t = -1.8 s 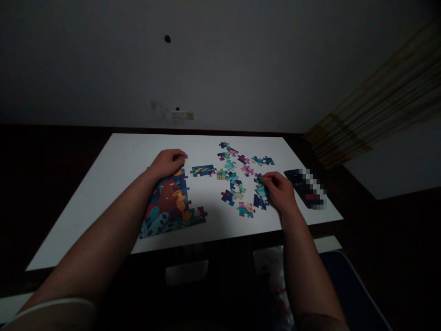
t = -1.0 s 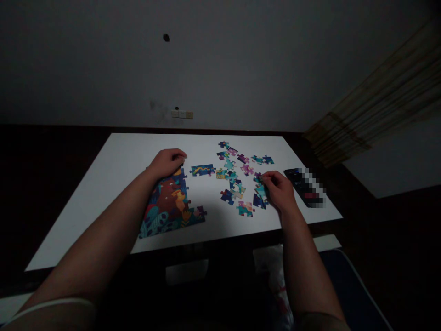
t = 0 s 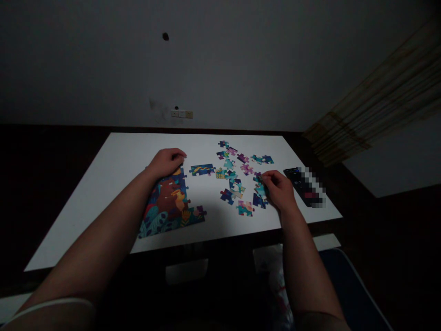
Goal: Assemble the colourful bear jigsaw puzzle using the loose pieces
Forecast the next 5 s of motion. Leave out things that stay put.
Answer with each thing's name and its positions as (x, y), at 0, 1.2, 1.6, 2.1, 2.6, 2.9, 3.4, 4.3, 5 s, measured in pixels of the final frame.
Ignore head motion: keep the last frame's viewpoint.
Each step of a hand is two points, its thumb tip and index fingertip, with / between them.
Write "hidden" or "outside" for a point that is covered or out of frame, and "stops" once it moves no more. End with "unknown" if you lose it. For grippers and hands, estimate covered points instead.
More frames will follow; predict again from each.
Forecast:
right hand: (260, 175)/(262, 179) (261, 175)/(262, 179) (262, 175)/(263, 177) (271, 169)/(266, 176) (266, 171)/(264, 180) stops

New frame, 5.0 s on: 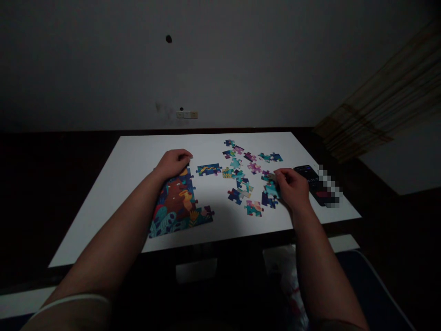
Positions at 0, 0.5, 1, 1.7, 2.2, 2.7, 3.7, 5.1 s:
pale green and cream puzzle piece: (245, 190) (245, 190) (245, 190) (245, 190) (245, 190) (247, 192) (202, 193) (203, 192)
right hand: (273, 170)/(274, 176) (273, 171)/(273, 176) (273, 172)/(273, 176) (273, 171)/(273, 175) (272, 171)/(270, 177) (248, 194)/(248, 189) (209, 191)/(208, 188) (238, 180)/(240, 168)

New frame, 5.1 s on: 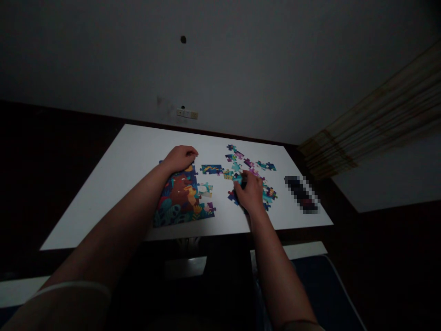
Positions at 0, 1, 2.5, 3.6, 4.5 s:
right hand: (237, 182)/(239, 171) (276, 189)/(273, 191) (272, 189)/(270, 193) stops

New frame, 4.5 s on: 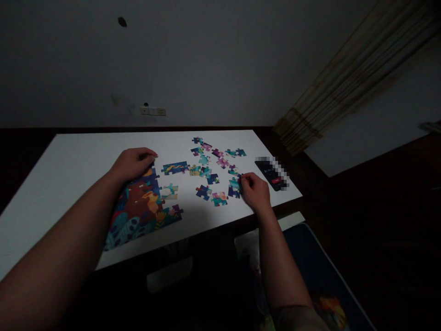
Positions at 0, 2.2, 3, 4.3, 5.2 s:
pale green and cream puzzle piece: (170, 192) (170, 192) (170, 192) (188, 186) (189, 185)
white, purple and teal puzzle piece: (234, 171) hidden (173, 187) (188, 197) (188, 197)

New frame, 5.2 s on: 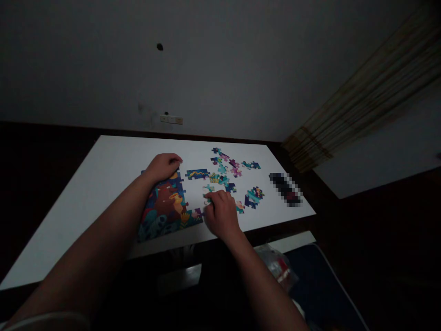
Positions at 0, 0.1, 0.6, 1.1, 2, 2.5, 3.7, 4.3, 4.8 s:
white, purple and teal puzzle piece: (208, 201) (208, 201) (215, 199) (267, 193) (263, 192) (265, 193) (265, 195) hidden hidden
left hand: (179, 164)/(182, 164) (179, 164)/(182, 164) (179, 164)/(182, 164) (180, 164)/(181, 164) (170, 209)/(168, 191) (168, 220)/(167, 197) (155, 225)/(158, 205) (157, 223)/(159, 204) (160, 224)/(163, 207)
right hand: (212, 204)/(204, 197) (212, 205)/(204, 198) (219, 200)/(216, 199) (270, 188)/(271, 191) (271, 192)/(266, 189) (270, 193)/(264, 192) (267, 195)/(261, 196) (232, 192)/(228, 188) (224, 184)/(228, 175)

